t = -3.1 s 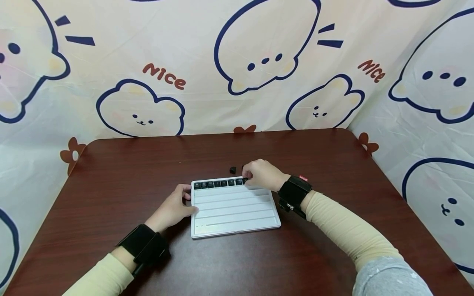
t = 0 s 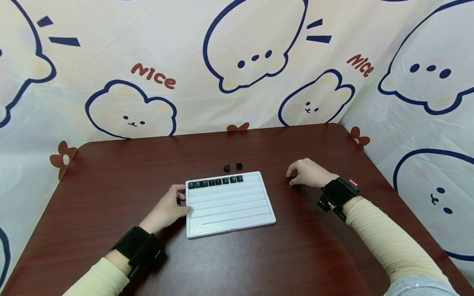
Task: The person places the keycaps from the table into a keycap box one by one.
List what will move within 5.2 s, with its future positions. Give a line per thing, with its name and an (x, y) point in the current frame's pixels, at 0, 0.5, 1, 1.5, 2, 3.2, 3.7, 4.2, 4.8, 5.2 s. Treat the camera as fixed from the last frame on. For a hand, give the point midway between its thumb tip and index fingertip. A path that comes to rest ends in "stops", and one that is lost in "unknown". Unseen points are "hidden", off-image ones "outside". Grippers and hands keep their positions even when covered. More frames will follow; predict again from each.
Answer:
black keycap: hidden (286, 173) (277, 170) (268, 170) (256, 169) (248, 175) (245, 177) stops
right hand: (296, 181) (292, 174) (283, 172) (274, 171) (263, 171) (255, 177) stops

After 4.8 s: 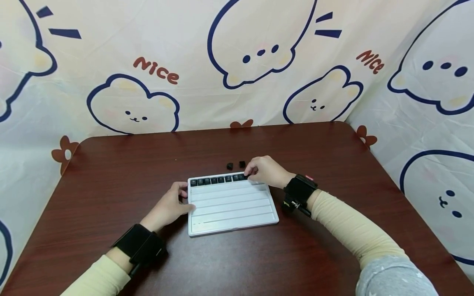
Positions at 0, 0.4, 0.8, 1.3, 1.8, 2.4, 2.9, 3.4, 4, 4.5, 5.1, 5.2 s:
black keycap: (242, 164) (242, 164) (242, 164) (242, 164) (241, 165) (243, 162) (245, 158) (246, 159) (251, 162) (253, 170) stops
right hand: (255, 178) (256, 178) (255, 167) (249, 163) (247, 165) (250, 162) (252, 160) (254, 160) (257, 165) (259, 173) stops

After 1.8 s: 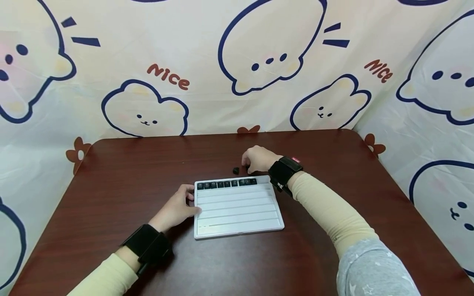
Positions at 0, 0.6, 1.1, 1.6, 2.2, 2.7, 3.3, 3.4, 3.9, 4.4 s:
black keycap: (247, 169) (250, 166) (251, 162) (253, 163) (258, 167) (259, 175) (259, 178) stops
right hand: (254, 170) (257, 167) (258, 164) (260, 165) (263, 170) (266, 178) (266, 180) stops

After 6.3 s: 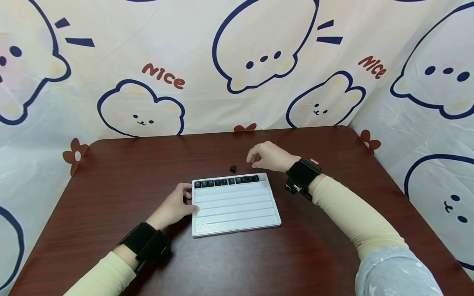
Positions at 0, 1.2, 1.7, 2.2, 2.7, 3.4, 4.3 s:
black keycap: (233, 169) hidden hidden (239, 164) (247, 166) (260, 173) (262, 177)
right hand: (258, 165) (238, 169) (240, 169) (245, 166) (253, 169) (267, 175) (268, 180)

